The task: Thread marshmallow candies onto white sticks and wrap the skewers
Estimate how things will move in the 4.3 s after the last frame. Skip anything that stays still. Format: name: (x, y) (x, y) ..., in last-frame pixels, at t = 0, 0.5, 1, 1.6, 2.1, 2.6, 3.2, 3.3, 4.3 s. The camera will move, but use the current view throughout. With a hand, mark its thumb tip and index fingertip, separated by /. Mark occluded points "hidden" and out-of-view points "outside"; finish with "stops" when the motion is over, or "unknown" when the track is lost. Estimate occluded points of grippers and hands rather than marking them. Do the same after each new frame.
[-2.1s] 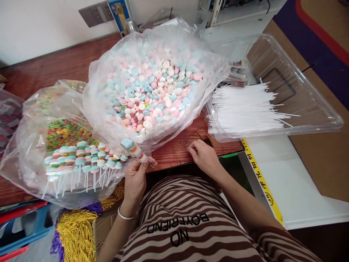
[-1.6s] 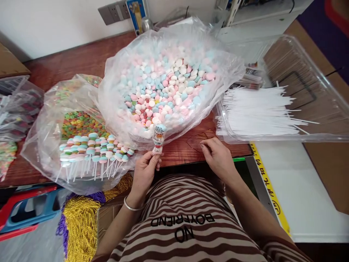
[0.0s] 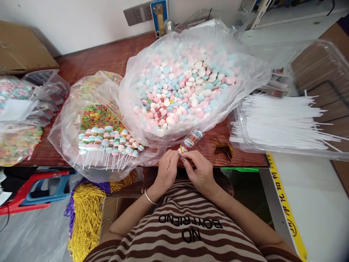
wrapped marshmallow skewer: (190, 142) (193, 145) (186, 141) (188, 140) (192, 144) (197, 158) (192, 142) (188, 138) (176, 191)
gold twist tie: (181, 150) (179, 152) (176, 150) (177, 149) (178, 153) (178, 152) (178, 152) (180, 152) (179, 160)
left hand: (177, 152)/(181, 162) (179, 153)/(179, 165) (176, 149)/(181, 156) (178, 151)/(181, 159) (178, 150)/(177, 160) (184, 158)/(180, 167) (181, 153)/(183, 156) (180, 152)/(183, 154) (171, 199)/(186, 196)
right hand: (185, 159)/(180, 159) (184, 160)/(182, 163) (183, 160)/(183, 159) (181, 156)/(183, 161) (180, 157)/(182, 156) (185, 166)/(178, 158) (185, 156)/(186, 161) (184, 155)/(184, 160) (190, 175)/(184, 176)

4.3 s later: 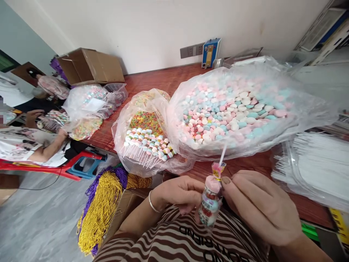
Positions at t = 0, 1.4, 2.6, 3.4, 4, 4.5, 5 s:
wrapped marshmallow skewer: (210, 199) (195, 184) hidden hidden hidden hidden hidden
gold twist tie: (218, 172) (185, 159) hidden hidden hidden hidden hidden
clear printed candy wrapper: hidden hidden hidden hidden (325, 99) (329, 111) (207, 165)
left hand: (207, 204)/(216, 212) (190, 181)/(182, 148) (164, 197)/(157, 206) (203, 188)/(205, 187) unknown
right hand: (227, 190)/(222, 188) (189, 166)/(187, 167) (236, 174)/(234, 173) outside (324, 96)/(330, 92) (303, 127)/(299, 133) (212, 164)/(209, 161)

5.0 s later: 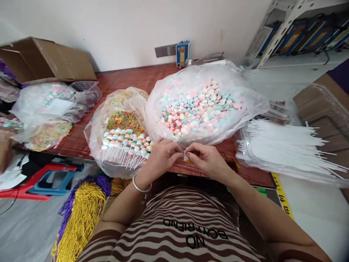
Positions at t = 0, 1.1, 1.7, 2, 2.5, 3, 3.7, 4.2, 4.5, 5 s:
clear printed candy wrapper: (185, 155) (159, 162) (144, 168) (109, 173) (126, 164) (137, 160) (142, 155) (144, 152) stops
marshmallow skewer with yellow candies: hidden hidden hidden hidden (155, 155) (159, 157) (154, 167) (176, 157) (168, 158) (166, 158)
left hand: (180, 154)/(178, 156) (157, 158)/(158, 160) (139, 163)/(140, 167) (106, 167)/(111, 175) (117, 156)/(122, 164) (133, 151)/(136, 159) (136, 147)/(138, 151) (137, 146)/(140, 151) (140, 146)/(143, 149) (142, 146)/(142, 150)
right hand: (189, 153)/(186, 152) (159, 158)/(162, 161) (154, 161)/(156, 168) (140, 160)/(139, 161) (174, 151)/(171, 149) (181, 152)/(177, 151) (176, 174)/(167, 166) (187, 170)/(181, 171) (184, 169)/(176, 166) (186, 169)/(178, 158)

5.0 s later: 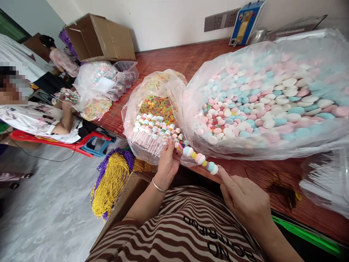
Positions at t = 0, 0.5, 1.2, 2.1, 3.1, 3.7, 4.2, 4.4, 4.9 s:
clear printed candy wrapper: (175, 145) (178, 147) (193, 158) (196, 158) (187, 150) stops
marshmallow skewer with yellow candies: (200, 159) (204, 155) (198, 141) (201, 140) (213, 168) (219, 165) (212, 169) stops
left hand: (174, 138)/(172, 141) (175, 139)/(176, 145) (194, 154)/(191, 153) (193, 153)/(192, 153) (186, 146)/(185, 149) (184, 144)/(182, 147) (186, 146)/(183, 148) (188, 147)/(184, 149) (192, 149)/(189, 148)
right hand: (222, 180)/(218, 165) (224, 179)/(216, 167) (203, 159)/(203, 165) (211, 155)/(207, 162) (235, 187)/(229, 181) (235, 186)/(224, 187) (233, 188)/(227, 181) (234, 188)/(232, 178) (230, 181)/(223, 184)

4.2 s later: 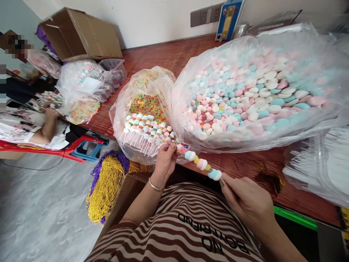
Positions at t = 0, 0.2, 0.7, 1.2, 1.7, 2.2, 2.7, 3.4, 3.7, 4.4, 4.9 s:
clear printed candy wrapper: (178, 147) (178, 148) (177, 149) (178, 148) (178, 144) (173, 144) (172, 141) (168, 142) (169, 142) (156, 132) (162, 137)
marshmallow skewer with yellow candies: (202, 164) (203, 163) (203, 162) (198, 162) (197, 155) (186, 154) (186, 151) (178, 151) (178, 150) (172, 151) (173, 152)
left hand: (176, 144)/(174, 147) (178, 145)/(175, 147) (182, 146)/(179, 146) (182, 145)/(179, 150) (180, 143)/(183, 145) (176, 145)/(180, 146) (172, 142)/(179, 143) (168, 137)/(172, 139) (170, 136)/(176, 141) (150, 129)/(157, 126) (162, 128)/(165, 131)
right hand: (222, 181)/(217, 175) (224, 181)/(221, 172) (220, 175)/(214, 178) (215, 177)/(210, 174) (212, 169)/(210, 171) (199, 169)/(196, 168) (193, 159)/(197, 167) (190, 163)/(188, 164) (190, 159)/(189, 166) (187, 161)/(185, 168) (186, 167)/(179, 173)

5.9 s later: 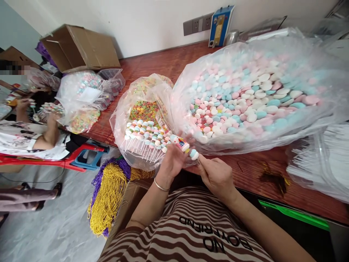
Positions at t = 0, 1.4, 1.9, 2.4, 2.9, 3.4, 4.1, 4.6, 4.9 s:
clear printed candy wrapper: (172, 137) (179, 145) (179, 142) (178, 149) (181, 144) (181, 141) (180, 146) (193, 141) (194, 145)
marshmallow skewer with yellow candies: (185, 147) (183, 149) (181, 145) (180, 150) (181, 145) (181, 141) (181, 147) (193, 141) (194, 146)
left hand: (171, 136)/(181, 132) (186, 134)/(188, 138) (186, 144)/(195, 144) (175, 129)/(174, 129) (192, 138)/(194, 137) (197, 151)/(203, 151) (198, 166)/(198, 161) (201, 158)/(204, 153) (200, 166)/(201, 164)
right hand: (199, 163)/(192, 154) (192, 163)/(190, 165) (196, 166)/(194, 174) (197, 168)/(196, 173) (195, 158)/(193, 167) (196, 159)/(194, 162) (199, 161)/(194, 166) (200, 160)/(197, 166) (199, 165)/(199, 177)

